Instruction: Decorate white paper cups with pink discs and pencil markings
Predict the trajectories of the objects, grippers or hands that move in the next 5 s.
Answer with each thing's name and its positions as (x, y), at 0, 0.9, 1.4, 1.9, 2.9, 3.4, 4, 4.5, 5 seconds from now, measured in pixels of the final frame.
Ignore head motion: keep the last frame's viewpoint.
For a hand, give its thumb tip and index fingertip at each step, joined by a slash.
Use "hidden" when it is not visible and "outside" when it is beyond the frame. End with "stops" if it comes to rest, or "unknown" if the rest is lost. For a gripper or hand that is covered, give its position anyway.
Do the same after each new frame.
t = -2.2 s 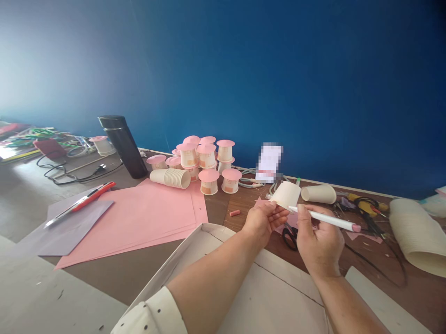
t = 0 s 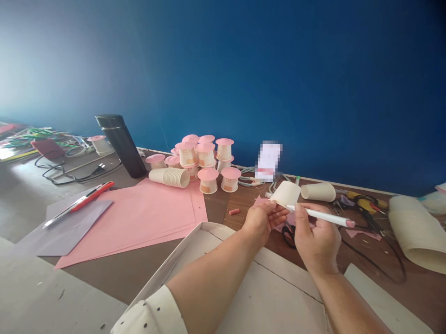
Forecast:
white paper cup: (286, 193) (285, 194) (291, 195) (297, 196) (294, 197) (289, 196) stops
white marker with pink end: (321, 215) (322, 218) (316, 214) (319, 215) (322, 214) (328, 221) (323, 218) stops
left hand: (274, 202)/(279, 204) (272, 201)/(278, 203) (276, 201)/(280, 203) (291, 205)/(294, 209) stops
right hand: (298, 206)/(298, 205) (309, 202)/(306, 196) (300, 201)/(307, 203) (303, 203)/(304, 202) (310, 201)/(314, 202) (312, 206)/(305, 203) (301, 207)/(301, 208) stops

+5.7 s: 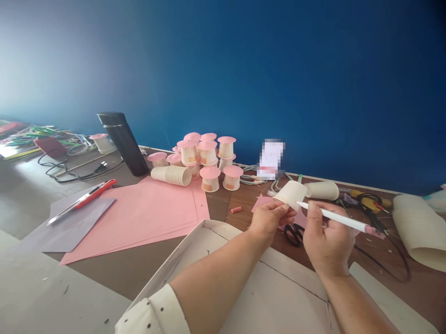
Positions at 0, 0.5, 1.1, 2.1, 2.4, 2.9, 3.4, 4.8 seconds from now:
white marker with pink end: (336, 217) (328, 215) (325, 215) (324, 214) (324, 215) (330, 216) (325, 218) (332, 218)
right hand: (312, 204)/(310, 205) (306, 205)/(304, 205) (304, 206)/(302, 205) (303, 205)/(301, 205) (302, 206)/(302, 205) (307, 205)/(306, 205) (303, 206)/(303, 205) (309, 201)/(305, 200)

